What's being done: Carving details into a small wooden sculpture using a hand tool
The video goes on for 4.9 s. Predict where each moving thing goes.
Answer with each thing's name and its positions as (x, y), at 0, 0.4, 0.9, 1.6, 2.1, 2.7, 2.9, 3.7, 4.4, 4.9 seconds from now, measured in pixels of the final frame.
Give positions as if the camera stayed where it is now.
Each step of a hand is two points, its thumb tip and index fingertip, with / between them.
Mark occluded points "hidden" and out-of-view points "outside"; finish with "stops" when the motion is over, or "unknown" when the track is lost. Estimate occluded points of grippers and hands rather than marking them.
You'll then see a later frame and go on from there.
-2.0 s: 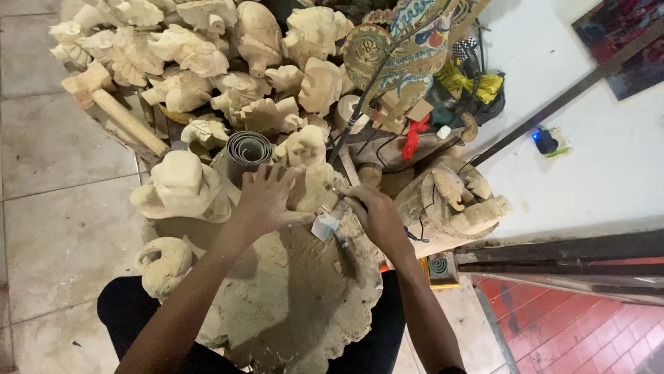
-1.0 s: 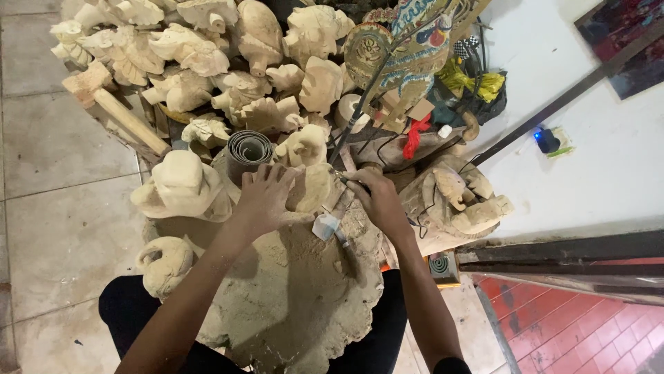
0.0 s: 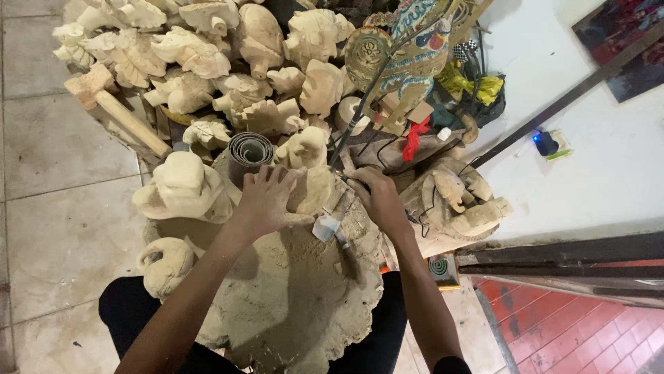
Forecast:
corded rotary carving tool: (370, 193) (366, 196) (359, 219) (369, 211) (365, 220) (367, 217) (357, 226) (358, 223) (352, 227) (351, 223)
left hand: (314, 221)/(299, 175) (314, 222)/(301, 173) (318, 220)/(308, 171) (317, 220)/(305, 172) (311, 221)/(307, 168) (307, 221)/(305, 172) (308, 219)/(305, 168) (304, 220)/(301, 168) (308, 226)/(310, 164) (316, 221)/(311, 163)
right hand: (347, 177)/(344, 174) (345, 185)/(343, 181) (337, 211)/(335, 208) (347, 199)/(349, 196) (340, 212)/(341, 210) (347, 204)/(343, 201) (333, 215)/(332, 213) (337, 220)/(336, 215) (329, 220)/(328, 213) (325, 215)/(324, 214)

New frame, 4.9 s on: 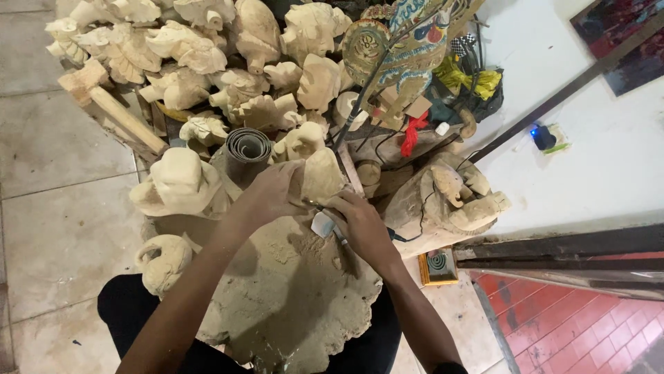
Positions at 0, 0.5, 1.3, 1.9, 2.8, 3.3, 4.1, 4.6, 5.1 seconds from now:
corded rotary carving tool: (350, 218) (357, 215) (355, 219) (354, 221) (360, 218) (370, 206) (376, 192) (378, 207) (374, 202)
left hand: (315, 217)/(309, 159) (313, 218)/(310, 162) (313, 215)/(308, 162) (314, 213)/(307, 160) (310, 211)/(307, 158) (301, 217)/(302, 160) stops
right hand: (324, 211)/(323, 210) (332, 207)/(330, 206) (328, 211)/(329, 210) (328, 210)/(328, 209) (339, 211)/(336, 207) (346, 204)/(345, 199) (353, 171)/(351, 168) (349, 203)/(348, 198) (349, 195)/(349, 190)

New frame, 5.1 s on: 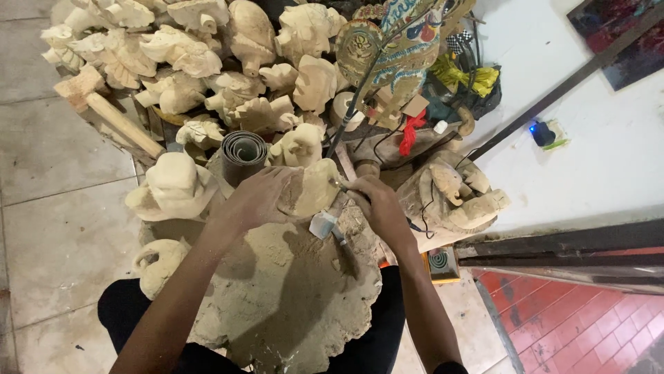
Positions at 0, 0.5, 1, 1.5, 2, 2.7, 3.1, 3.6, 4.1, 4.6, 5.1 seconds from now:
corded rotary carving tool: (370, 202) (365, 213) (358, 220) (355, 221) (358, 219) (359, 213) (342, 215) (351, 203) (349, 197) (346, 198) (344, 204)
left hand: (298, 220)/(302, 171) (292, 221)/(303, 170) (294, 218)/(303, 170) (311, 221)/(302, 166) (302, 214)/(299, 159) (313, 220)/(303, 164) (312, 224)/(303, 169) (317, 223)/(303, 172) (320, 227)/(306, 170) stops
right hand: (346, 196)/(345, 190) (343, 203)/(341, 200) (336, 211)/(332, 207) (335, 217)/(332, 210) (338, 210)/(335, 204) (339, 205)/(335, 199) (315, 211)/(315, 208) (327, 195)/(328, 192) (327, 192)/(326, 190) (324, 191)/(325, 190) (318, 197)/(320, 196)

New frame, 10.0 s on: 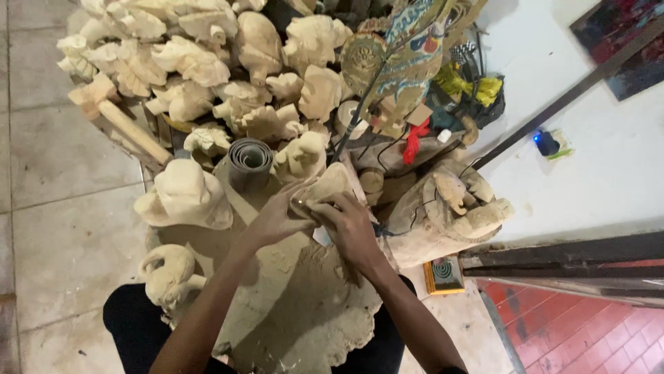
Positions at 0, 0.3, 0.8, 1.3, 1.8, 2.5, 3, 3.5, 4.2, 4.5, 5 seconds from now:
corded rotary carving tool: (341, 216) (340, 212) (339, 207) (339, 198) (338, 197) (339, 197) (341, 204) (339, 209) (343, 212) stops
right hand: (314, 212)/(312, 210) (315, 211)/(311, 207) (313, 205)/(310, 205) (314, 200)/(306, 198) (314, 196)/(308, 197) (316, 197)/(308, 197) (314, 201)/(309, 199) (314, 199)/(312, 199) (321, 201)/(319, 198) (320, 205)/(318, 201) (318, 208)/(316, 203)

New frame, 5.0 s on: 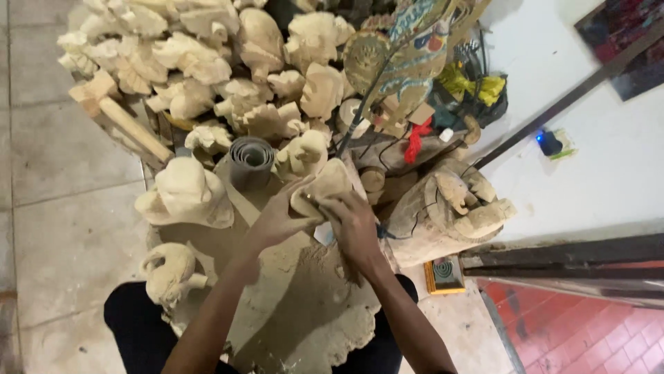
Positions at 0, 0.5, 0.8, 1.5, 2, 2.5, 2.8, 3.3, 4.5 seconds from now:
corded rotary carving tool: (345, 215) (354, 213) (349, 216) (349, 219) (355, 225) (360, 230) (365, 228) (363, 225) (352, 222)
left hand: (323, 226)/(318, 178) (320, 225)/(315, 175) (320, 226)/(314, 177) (321, 225)/(315, 176) (316, 219)/(312, 169) (315, 219)/(308, 171) (316, 219)/(302, 166) (320, 224)/(311, 180) (320, 225)/(310, 183)
right hand: (320, 207)/(318, 203) (331, 207)/(328, 199) (325, 209)/(324, 205) (323, 213)/(321, 209) (332, 218)/(330, 215) (337, 223)/(334, 217) (344, 220)/(340, 215) (343, 217)/(339, 210) (323, 214)/(321, 209)

